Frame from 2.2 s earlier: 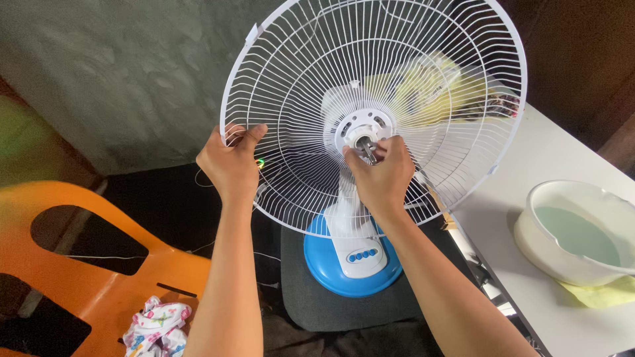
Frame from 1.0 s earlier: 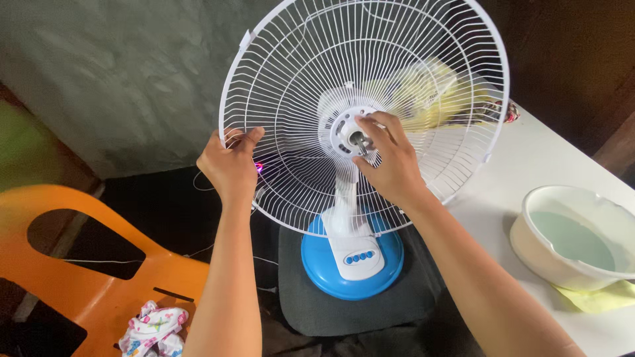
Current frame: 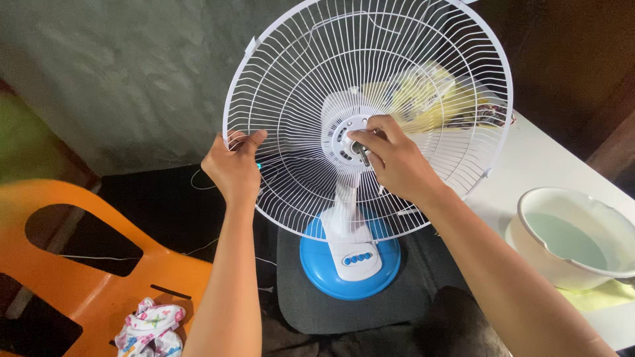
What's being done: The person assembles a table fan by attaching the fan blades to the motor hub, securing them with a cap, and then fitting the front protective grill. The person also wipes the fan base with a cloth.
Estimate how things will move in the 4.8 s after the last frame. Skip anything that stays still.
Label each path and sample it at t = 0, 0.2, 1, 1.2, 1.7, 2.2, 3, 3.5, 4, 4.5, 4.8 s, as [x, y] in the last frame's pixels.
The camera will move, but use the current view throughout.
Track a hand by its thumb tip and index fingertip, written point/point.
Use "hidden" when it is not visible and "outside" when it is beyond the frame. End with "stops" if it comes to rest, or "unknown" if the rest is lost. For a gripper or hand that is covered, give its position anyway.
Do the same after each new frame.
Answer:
left hand: [264, 130]/[251, 145] [263, 128]/[248, 145] [264, 128]/[247, 144] [266, 129]/[248, 146] [263, 130]/[246, 145] [263, 128]/[243, 142] [261, 128]/[248, 140] [261, 129]/[244, 138] [262, 136]/[248, 147] [260, 140]/[245, 152] [260, 146]/[247, 163]
right hand: [367, 153]/[350, 139] [366, 154]/[350, 137] [369, 155]/[352, 137] [365, 164]/[359, 129] [402, 147]/[401, 120] [392, 156]/[393, 139] [386, 158]/[393, 140] [385, 157]/[392, 138] [386, 157]/[391, 139] stops

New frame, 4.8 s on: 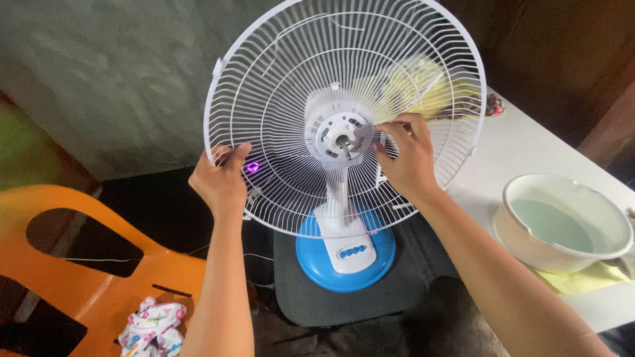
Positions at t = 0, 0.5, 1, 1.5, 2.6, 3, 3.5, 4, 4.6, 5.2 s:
left hand: [249, 144]/[238, 162] [249, 133]/[236, 149] [249, 129]/[235, 142] [247, 128]/[235, 142] [249, 133]/[234, 145] [248, 136]/[237, 149] [249, 140]/[236, 152] [244, 130]/[231, 144] stops
right hand: [377, 147]/[380, 129] [377, 147]/[378, 128] [378, 146]/[379, 129] [369, 150]/[363, 128] [344, 162]/[339, 133] [345, 161]/[339, 134] [345, 160]/[340, 133] [345, 156]/[340, 130] [342, 153]/[338, 129] [360, 152]/[339, 129]

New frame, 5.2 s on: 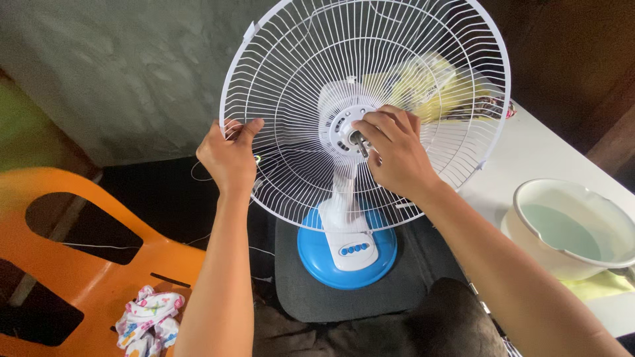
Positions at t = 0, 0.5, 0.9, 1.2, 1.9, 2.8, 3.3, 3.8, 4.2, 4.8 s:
right hand: [374, 150]/[355, 126] [369, 144]/[350, 124] [356, 149]/[361, 124] [345, 142]/[374, 136] [358, 147]/[361, 123] [370, 144]/[358, 124] [341, 137]/[369, 134] [354, 151]/[360, 121] [342, 139]/[366, 145] [341, 151]/[378, 115]

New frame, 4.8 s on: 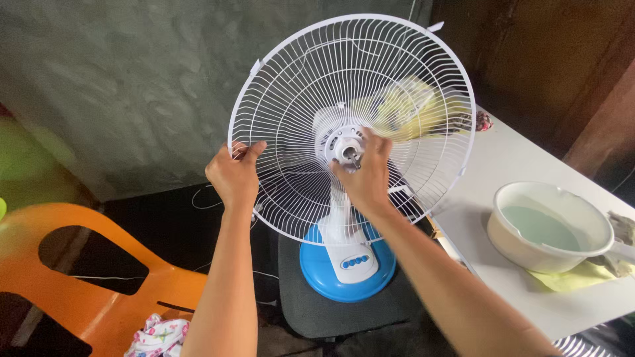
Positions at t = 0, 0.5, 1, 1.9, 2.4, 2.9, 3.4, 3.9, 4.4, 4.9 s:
left hand: [264, 143]/[248, 158] [263, 140]/[247, 153] [263, 141]/[247, 152] [264, 144]/[250, 154] [264, 143]/[249, 157] [263, 144]/[246, 154] [264, 145]/[249, 158] [263, 144]/[246, 156] [264, 143]/[247, 154] [266, 140]/[239, 143]
right hand: [333, 165]/[365, 131] [334, 154]/[357, 155] [334, 166]/[348, 132] [342, 148]/[360, 156] [333, 152]/[361, 156] [331, 163]/[356, 134] [337, 145]/[360, 153] [335, 164]/[356, 132] [335, 156]/[353, 135] [332, 148]/[355, 141]

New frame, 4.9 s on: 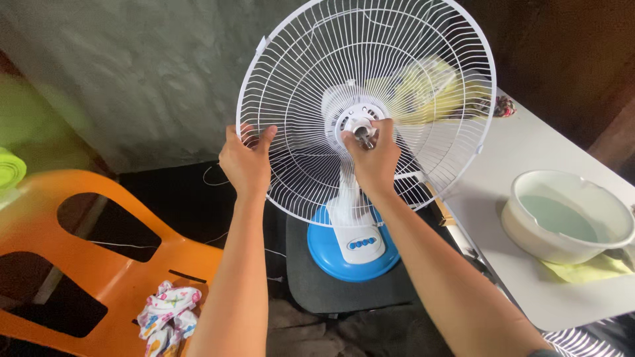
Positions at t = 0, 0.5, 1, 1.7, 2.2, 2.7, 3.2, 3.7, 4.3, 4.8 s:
white plastic lock nut: [360, 130] [359, 134] [360, 135] [363, 135] [362, 136] [359, 135] [362, 135] [355, 131] [365, 103] [365, 103]
white wire rear fan grill with clips: [364, 109] [365, 110] [365, 110] [369, 112] [371, 110] [373, 110] [373, 110] [368, 106] [363, 93] [363, 93]
left hand: [277, 124]/[249, 126] [274, 160]/[263, 166] [273, 161]/[267, 166] [276, 158]/[268, 161] [274, 164]/[259, 165] [278, 178]/[274, 173] [279, 178]/[275, 175] [271, 192]/[255, 181] [85, 350]/[89, 335] outside
right hand: [344, 134]/[368, 127] [347, 151]/[357, 121] [346, 149]/[362, 122] [347, 142]/[375, 131] [346, 135]/[374, 137] [345, 138]/[372, 137] [347, 139]/[373, 140] [356, 150]/[372, 129] [259, 235]/[249, 243] outside

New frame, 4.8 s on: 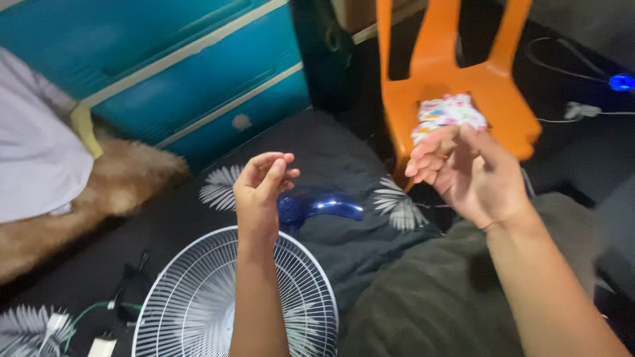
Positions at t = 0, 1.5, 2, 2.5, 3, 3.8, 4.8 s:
translucent blue fan blade: [292, 210] [301, 178] [458, 144] outside outside outside outside
left hand: [280, 162]/[281, 155] [313, 193]/[297, 166] [449, 171]/[451, 122] outside outside outside outside
right hand: [470, 125]/[430, 148] [407, 175]/[393, 183] [484, 173]/[460, 159] outside outside outside outside

